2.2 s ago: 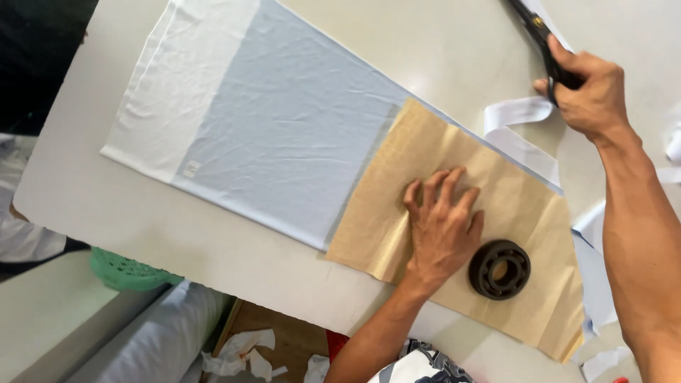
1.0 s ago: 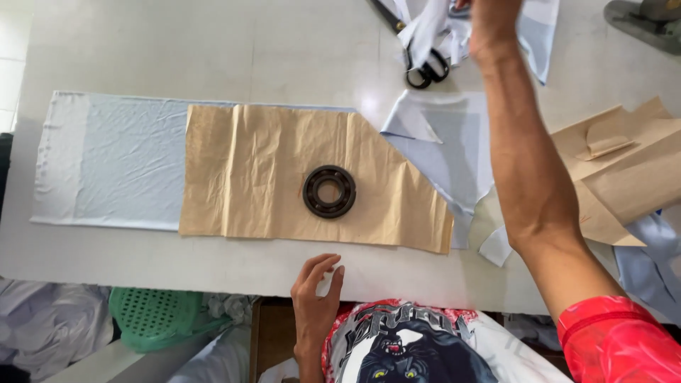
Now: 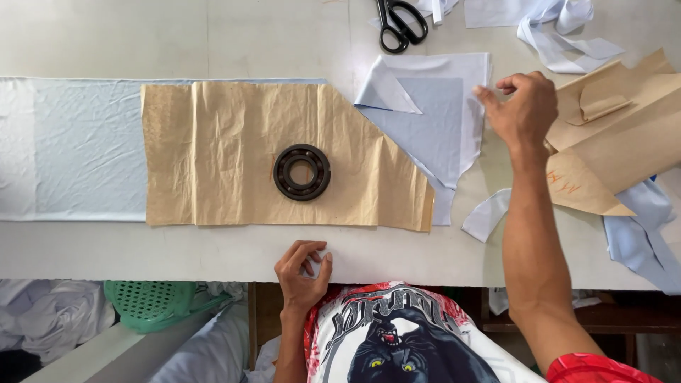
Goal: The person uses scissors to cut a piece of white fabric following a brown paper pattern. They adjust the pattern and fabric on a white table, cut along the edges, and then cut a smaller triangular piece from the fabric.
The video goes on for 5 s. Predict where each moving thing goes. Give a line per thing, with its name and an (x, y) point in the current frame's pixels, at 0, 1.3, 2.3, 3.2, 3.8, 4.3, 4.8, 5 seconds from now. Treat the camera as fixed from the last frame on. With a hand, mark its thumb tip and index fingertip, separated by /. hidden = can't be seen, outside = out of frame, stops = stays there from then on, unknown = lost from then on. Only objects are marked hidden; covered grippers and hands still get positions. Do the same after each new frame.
black tailor scissors: (394, 16) (394, 16) (394, 16) (394, 16) (394, 16) (394, 16) outside outside
long pale blue fabric panel: (90, 151) (86, 153) (104, 147) (114, 144) (196, 131) (191, 127) stops
brown paper pattern: (271, 154) (264, 153) (236, 139) (241, 132) (322, 133) stops
left hand: (328, 254)/(326, 248) (133, 214)/(130, 210) (76, 221)/(69, 217) (25, 223)/(22, 218) (34, 173)/(21, 171) (72, 167)/(65, 177) (80, 162)/(64, 179) (64, 159)/(63, 183)
right hand: (473, 93)/(498, 90) (401, 185)/(414, 191) (340, 135)/(347, 145) (352, 140)/(356, 145) (439, 157)/(442, 155) (448, 131)/(459, 130) unknown

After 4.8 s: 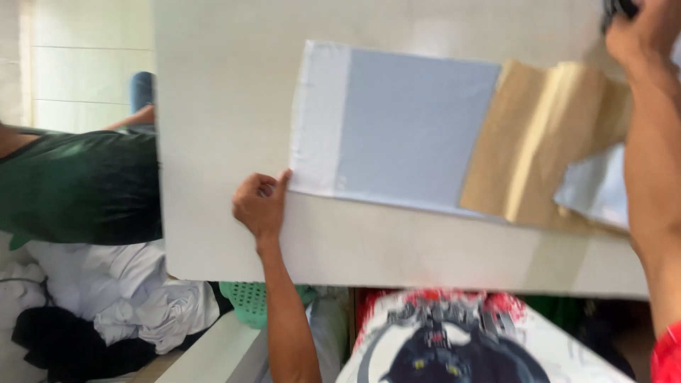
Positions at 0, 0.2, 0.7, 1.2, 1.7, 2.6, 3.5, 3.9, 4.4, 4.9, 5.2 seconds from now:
black tailor scissors: outside outside outside (528, 230) (377, 280) (323, 261) (322, 251) (321, 247) (324, 239) (326, 223) (324, 212)
long pale blue fabric panel: (410, 133) (410, 133) (410, 133) (410, 133) (410, 133) (405, 159) (403, 166) stops
left hand: (290, 173)/(274, 190) (280, 171)/(274, 195) (267, 173)/(270, 202) (272, 172)/(270, 192) (279, 99)/(259, 97) (297, 179)/(305, 107) stops

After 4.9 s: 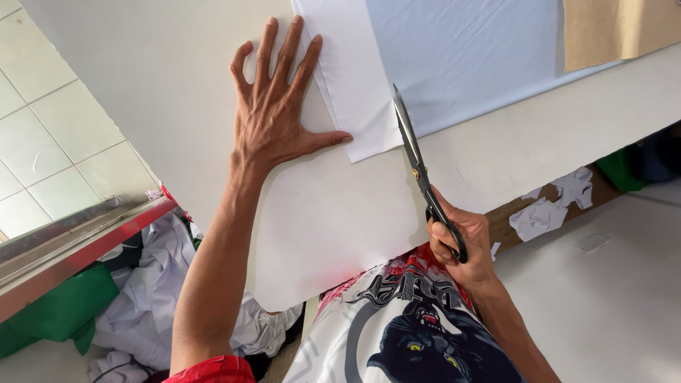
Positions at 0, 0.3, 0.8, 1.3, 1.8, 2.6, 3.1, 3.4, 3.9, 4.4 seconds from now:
black tailor scissors: (419, 173) (413, 163) (407, 146) (402, 131) (398, 116) (391, 80) (384, 63) (384, 60) (377, 46) (371, 31)
long pale blue fabric panel: (468, 55) (470, 54) (470, 51) (472, 49) (472, 47) (473, 34) (475, 29) (476, 29) (469, 10) (467, 8)
right hand: (435, 227)/(432, 188) (423, 218)/(426, 176) (420, 202)/(420, 162) (415, 189)/(415, 147) (413, 169)/(410, 132) (408, 129)/(401, 99) (402, 112)/(393, 84) (399, 108)/(394, 78) (390, 94)/(387, 65) (382, 88)/(383, 52)

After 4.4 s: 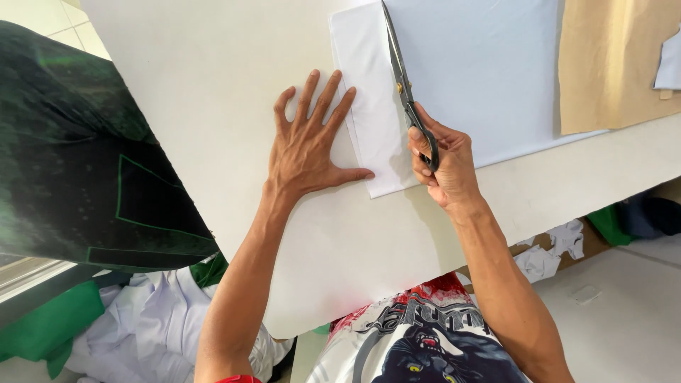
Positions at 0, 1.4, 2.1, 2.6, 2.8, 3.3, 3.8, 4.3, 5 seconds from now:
black tailor scissors: (403, 89) (527, 184) outside outside outside outside outside outside outside
wide white fabric offcut: hidden (335, 121) (384, 186) (403, 197) (402, 196) (418, 201) (419, 196) (413, 219) hidden
left hand: (377, 177)/(353, 91) (308, 118)/(304, 113) (354, 190)/(363, 181) (372, 206)/(386, 191) (370, 206)/(384, 191) (390, 199)/(402, 196) (397, 173)/(401, 206) (387, 233)/(401, 246) (509, 239)/(508, 245)
right hand: (410, 136)/(411, 106) (538, 248)/(545, 198) outside outside outside outside outside outside outside

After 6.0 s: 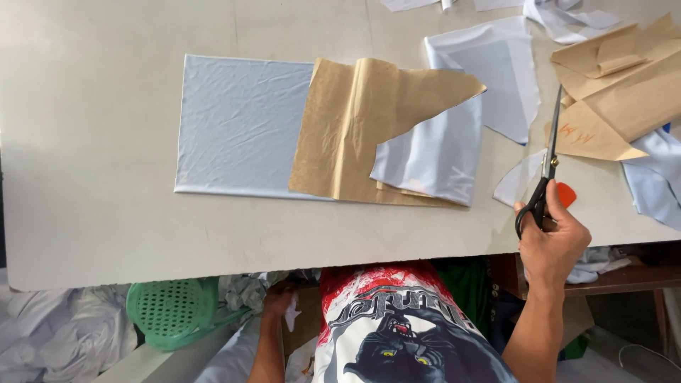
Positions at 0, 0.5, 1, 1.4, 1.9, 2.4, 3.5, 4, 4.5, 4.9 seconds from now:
black tailor scissors: (551, 164) (533, 153) (526, 131) (515, 129) (514, 131) (510, 134) (508, 131) (512, 133) stops
long pale blue fabric panel: (243, 126) (243, 126) (243, 126) (243, 126) (243, 126) (243, 126) (243, 120) (221, 141) (131, 170) (143, 168)
brown paper pattern: (356, 126) (356, 126) (356, 126) (356, 126) (356, 126) (356, 126) (356, 126) (343, 133) (247, 156) (256, 150)
wide white fabric offcut: (292, 310) (307, 308) (321, 307) hidden hidden hidden hidden hidden hidden hidden
left hand: (293, 292)/(295, 291) (294, 273)/(294, 273) (319, 293)/(317, 289) (304, 280)/(303, 296) (300, 273)/(294, 271) (286, 293)/(269, 281) (210, 156)/(193, 165) (180, 185)/(171, 191) (102, 214)/(81, 221) (402, 95)/(403, 81)
right hand: (517, 206)/(549, 182) (514, 195)/(531, 173) (516, 174)/(527, 151) (508, 174)/(513, 150) (507, 175)/(515, 150) (497, 180)/(506, 155) (472, 168)/(493, 151) (442, 171)/(461, 148) (425, 180)/(438, 158) (491, 163)/(529, 145)

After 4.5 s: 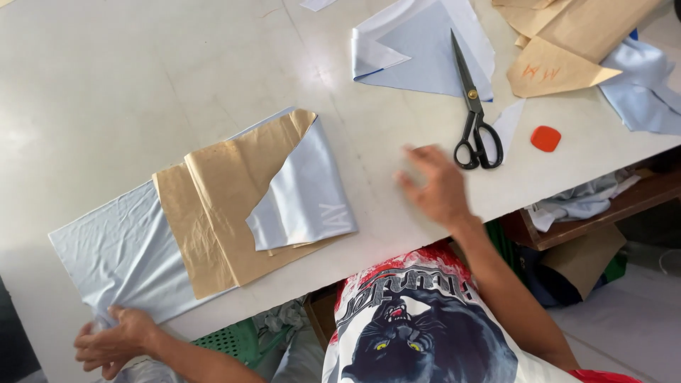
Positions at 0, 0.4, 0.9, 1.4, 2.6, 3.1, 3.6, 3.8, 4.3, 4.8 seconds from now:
black tailor scissors: (473, 100) (476, 94) (482, 92) (481, 93) (519, 73) (522, 76) (528, 61) stops
triangular blue and white fabric piece: (431, 51) (431, 51) (436, 33) (433, 37) (427, 45) (425, 45) (425, 45) (422, 47) (413, 55) (413, 55)
left hand: (111, 306)/(92, 322) (345, 99)/(340, 86) (381, 53)/(379, 53) (387, 55)/(381, 49) (341, 51)/(327, 50) (337, 58)/(323, 52) (338, 66)/(326, 50) (338, 78)/(327, 68) (332, 134)/(293, 119) (220, 196)/(181, 208)
right hand: (399, 175)/(405, 148) (462, 133)/(494, 102) (480, 126)/(498, 97) (479, 126)/(499, 96) (509, 105)/(542, 72) (511, 106)/(542, 74) (514, 80)/(531, 61) (500, 83)/(514, 68) (461, 124)/(469, 106) (427, 149)/(430, 134)

